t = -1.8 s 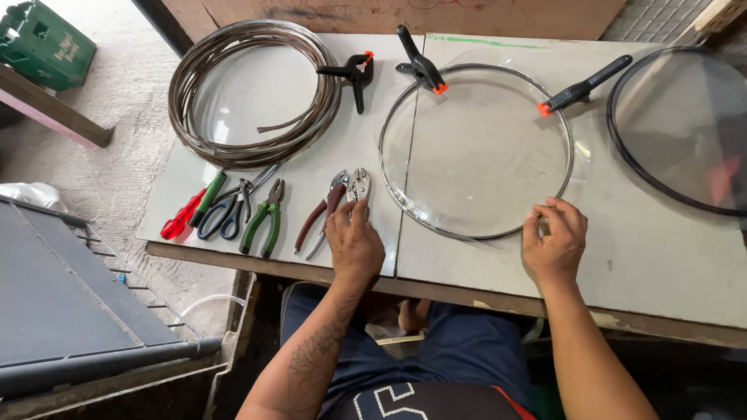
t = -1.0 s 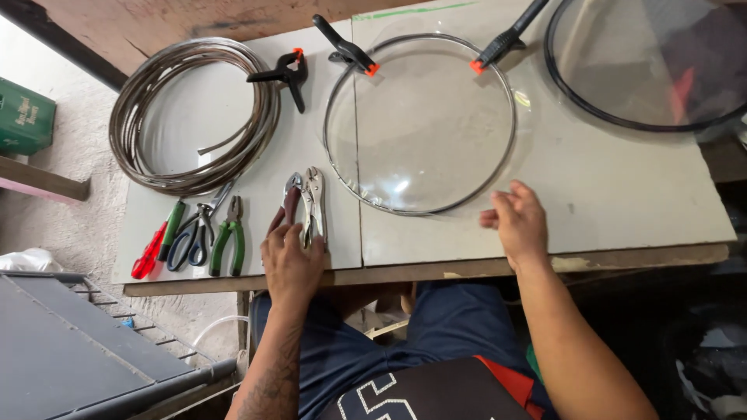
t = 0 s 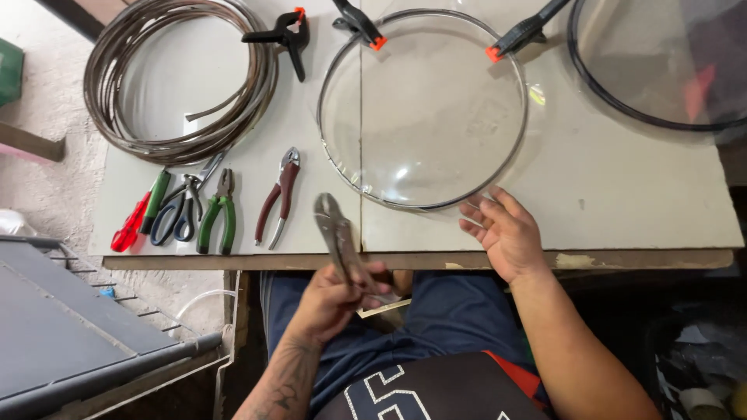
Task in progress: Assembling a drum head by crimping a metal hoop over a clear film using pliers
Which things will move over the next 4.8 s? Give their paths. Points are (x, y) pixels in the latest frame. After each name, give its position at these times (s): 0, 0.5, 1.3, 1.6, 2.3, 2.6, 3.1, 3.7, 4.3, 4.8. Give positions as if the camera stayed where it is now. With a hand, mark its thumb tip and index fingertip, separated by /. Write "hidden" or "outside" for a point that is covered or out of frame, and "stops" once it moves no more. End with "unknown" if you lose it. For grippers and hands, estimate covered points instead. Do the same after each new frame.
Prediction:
silver locking pliers: (342, 243) (333, 238) (387, 304) (391, 302) (392, 294) (390, 286) (391, 277) (397, 265) stops
left hand: (363, 293)/(357, 284) (346, 299)/(341, 242) (374, 342)/(412, 311) (375, 341)/(422, 309) (382, 358)/(414, 286) (390, 349)/(409, 298) (392, 334)/(406, 288) (403, 318)/(410, 267) (402, 315)/(411, 273) (403, 314)/(411, 282)
right hand: (484, 203)/(490, 192) (453, 218)/(482, 171) (434, 204)/(454, 201) (432, 205)/(453, 197) (418, 215)/(452, 204) (415, 212)/(446, 207) (416, 203)/(443, 211) stops

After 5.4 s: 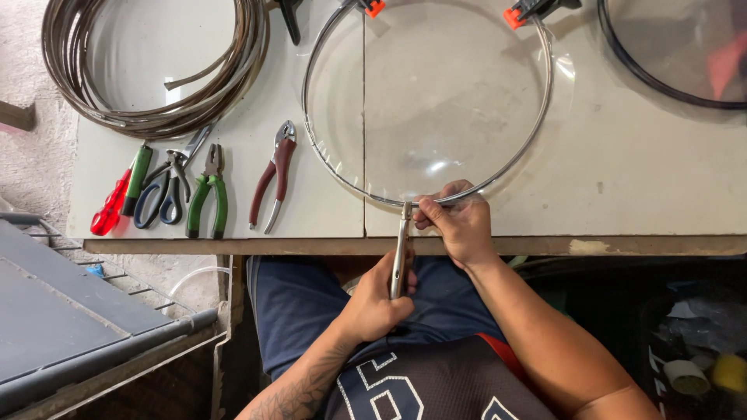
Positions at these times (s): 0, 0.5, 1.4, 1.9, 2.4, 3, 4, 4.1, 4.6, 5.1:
metal hoop with clear film and clamps: (427, 94) (425, 95) (424, 95) (425, 96) (425, 97) (423, 110) (420, 124) (421, 124) (419, 135) (424, 145)
silver locking pliers: (400, 252) (405, 251) (406, 250) (407, 250) (406, 251) (396, 265) (407, 283) (407, 283) (393, 295) (396, 309)
maroon-handled pliers: (278, 171) (278, 171) (278, 171) (278, 171) (278, 171) (278, 171) (279, 164) (277, 165) (342, 282) (359, 286)
left hand: (406, 302)/(416, 267) (409, 301)/(415, 256) (414, 295)/(417, 273) (413, 296)/(418, 266) (411, 295)/(417, 270) (404, 297)/(404, 289) (283, 199)/(263, 175) (279, 204)/(263, 181) (356, 292)/(343, 316) (364, 309)/(390, 285)
right hand: (422, 199)/(442, 196) (426, 195)/(444, 198) (424, 195)/(442, 197) (423, 194)/(440, 198) (428, 195)/(438, 196) (403, 328)/(379, 332) (385, 366)/(393, 366) (384, 365)/(392, 367) (353, 395)/(371, 388) (359, 404)/(369, 394)

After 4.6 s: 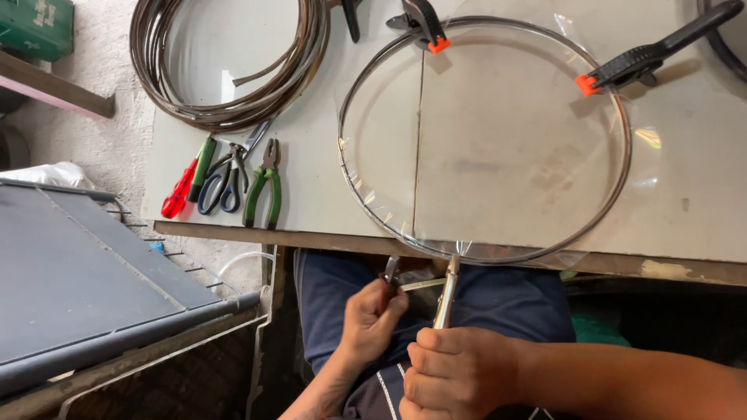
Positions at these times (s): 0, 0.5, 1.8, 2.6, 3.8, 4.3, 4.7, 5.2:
metal hoop with clear film and clamps: (484, 140) (488, 151) (490, 161) (485, 159) (482, 158) (482, 158) (484, 155) (484, 152)
silver locking pliers: (445, 303) (446, 318) (446, 330) (433, 325) (427, 321) (422, 316) (419, 312) (419, 308)
maroon-handled pliers: (389, 282) (405, 288) (398, 283) (391, 286) (384, 284) (377, 286) (375, 285) (392, 277)
left hand: (402, 294)/(388, 316) (408, 311)/(436, 290) (406, 298)/(431, 281) (394, 298)/(414, 281) (387, 294)/(393, 296) (382, 299)/(384, 303) (378, 304)/(382, 305) (393, 293)/(414, 268)
right hand: (401, 401)/(418, 395) (405, 409)/(414, 400) (406, 402)/(408, 414) (394, 395)/(397, 405) (384, 402)/(395, 409) (362, 409)/(390, 399) (371, 390)/(383, 399) (370, 394)/(381, 403)

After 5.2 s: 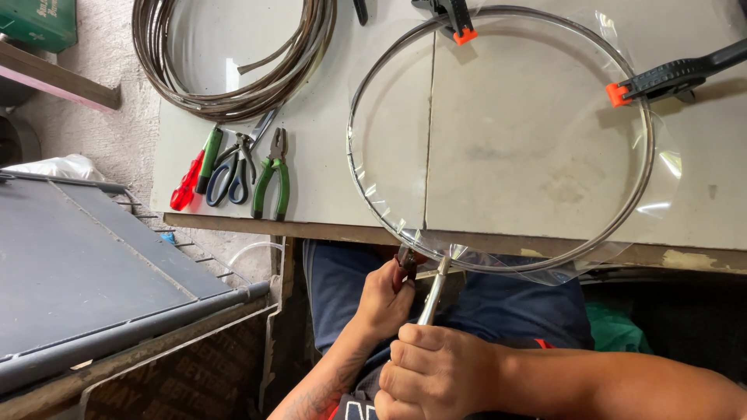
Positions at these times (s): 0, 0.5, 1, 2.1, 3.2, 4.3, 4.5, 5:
maroon-handled pliers: (403, 268) (404, 271) (404, 274) (382, 281) (406, 281) (397, 286) (396, 286) (373, 275)
left hand: (403, 284)/(425, 259) (405, 285)/(407, 281) (406, 284)/(403, 286) (376, 307)/(381, 310) (404, 298)/(433, 285) (397, 308)/(386, 319) (395, 315)/(405, 318) (361, 311)/(382, 301)
right hand: (384, 389)/(394, 397) (375, 409)/(395, 399) (379, 407)/(393, 408) (367, 386)/(375, 394) (375, 406)/(394, 400) (377, 382)/(384, 395) (381, 384)/(386, 390) (399, 369)/(408, 375)

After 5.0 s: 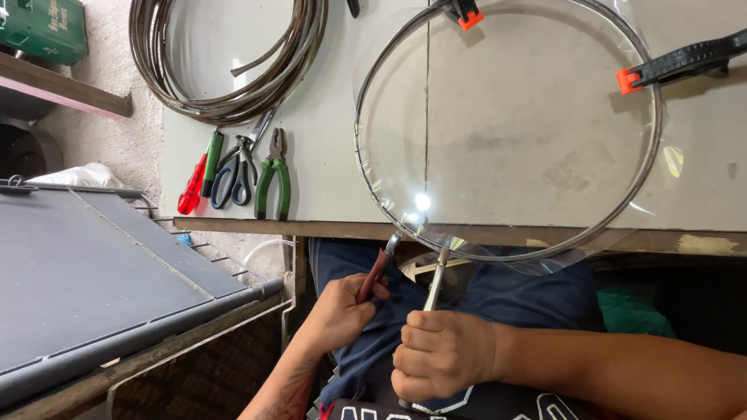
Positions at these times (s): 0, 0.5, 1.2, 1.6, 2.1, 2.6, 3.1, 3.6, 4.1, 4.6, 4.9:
metal hoop with clear film and clamps: (508, 125) (510, 124) (510, 126) (509, 127) (512, 127) (511, 128) (510, 128) (510, 135) (507, 150) stops
silver locking pliers: (434, 291) (436, 289) (432, 289) (432, 289) (432, 288) (430, 289) (429, 290) (431, 301) (435, 324) stops
maroon-handled pliers: (376, 272) (377, 264) (370, 269) (375, 269) (378, 273) (381, 272) (393, 276) (394, 280) (414, 288) (410, 290) (400, 284)
left hand: (365, 307)/(386, 297) (365, 296)/(378, 297) (357, 304)/(371, 305) (365, 303)/(373, 309) (366, 309)/(381, 306) (367, 311)/(359, 310) (377, 316)/(376, 317) (386, 308)/(399, 304) (413, 302)/(414, 300) (416, 299)/(417, 306) (405, 302)/(402, 303)
right hand: (398, 367)/(409, 372) (403, 357)/(414, 373) (398, 357)/(409, 369) (398, 357)/(408, 369) (397, 355)/(409, 369) (392, 367)/(407, 367) (394, 359)/(406, 368) (394, 383)/(404, 394) (408, 400)/(416, 416) (408, 397)/(415, 413) (405, 403)/(416, 415)

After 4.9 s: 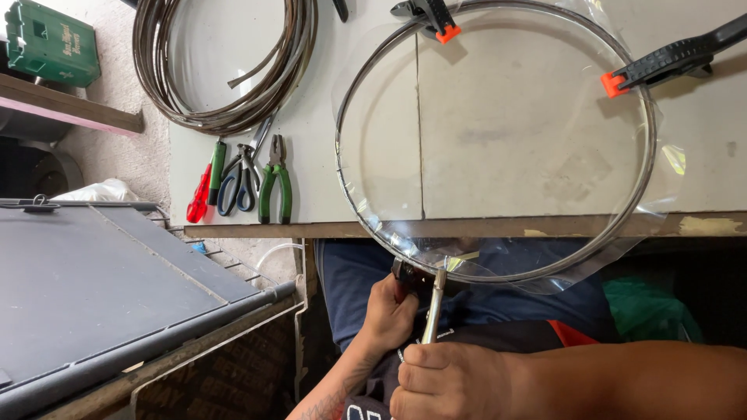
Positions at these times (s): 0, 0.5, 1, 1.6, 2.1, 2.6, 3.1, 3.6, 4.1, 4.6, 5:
maroon-handled pliers: (402, 280) (401, 281) (402, 285) (396, 277) (389, 274) (382, 270) (377, 262) (378, 260) (371, 256) (407, 282) (420, 281)
left hand: (407, 298)/(404, 299) (406, 299)/(418, 294) (405, 300)/(423, 289) (406, 295)/(420, 278) (396, 293)/(413, 286) (386, 290)/(401, 284) (384, 288)/(404, 263) (382, 286)/(401, 277) (370, 283)/(386, 276) (410, 294)/(403, 300) (417, 287)/(405, 299)
right hand: (402, 394)/(416, 406) (404, 394)/(420, 404) (398, 396)/(416, 405) (404, 395)/(421, 405) (392, 408)/(424, 403) (393, 406)/(423, 403) (406, 391)/(424, 406) (395, 405)/(426, 403) (395, 404)/(424, 401) (390, 407)/(417, 398) (384, 410)/(407, 395)

